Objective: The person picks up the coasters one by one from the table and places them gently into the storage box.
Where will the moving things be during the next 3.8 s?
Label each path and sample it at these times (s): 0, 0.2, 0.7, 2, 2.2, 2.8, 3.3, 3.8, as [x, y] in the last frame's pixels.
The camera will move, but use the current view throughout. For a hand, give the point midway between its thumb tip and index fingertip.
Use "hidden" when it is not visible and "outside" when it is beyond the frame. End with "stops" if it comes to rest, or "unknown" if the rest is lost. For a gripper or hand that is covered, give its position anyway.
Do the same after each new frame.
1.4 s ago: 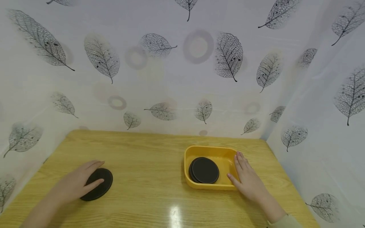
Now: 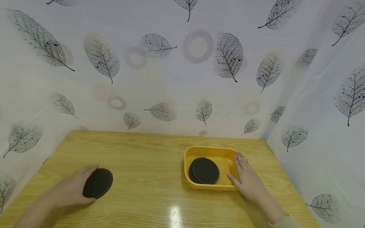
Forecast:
round black coaster: [98, 184] [97, 184] [103, 181] [182, 164] [194, 165] [209, 167] [208, 171] [208, 171]
left hand: [97, 184] [98, 184] [103, 182] [182, 164] [193, 164] [209, 166] [209, 170] [209, 170]

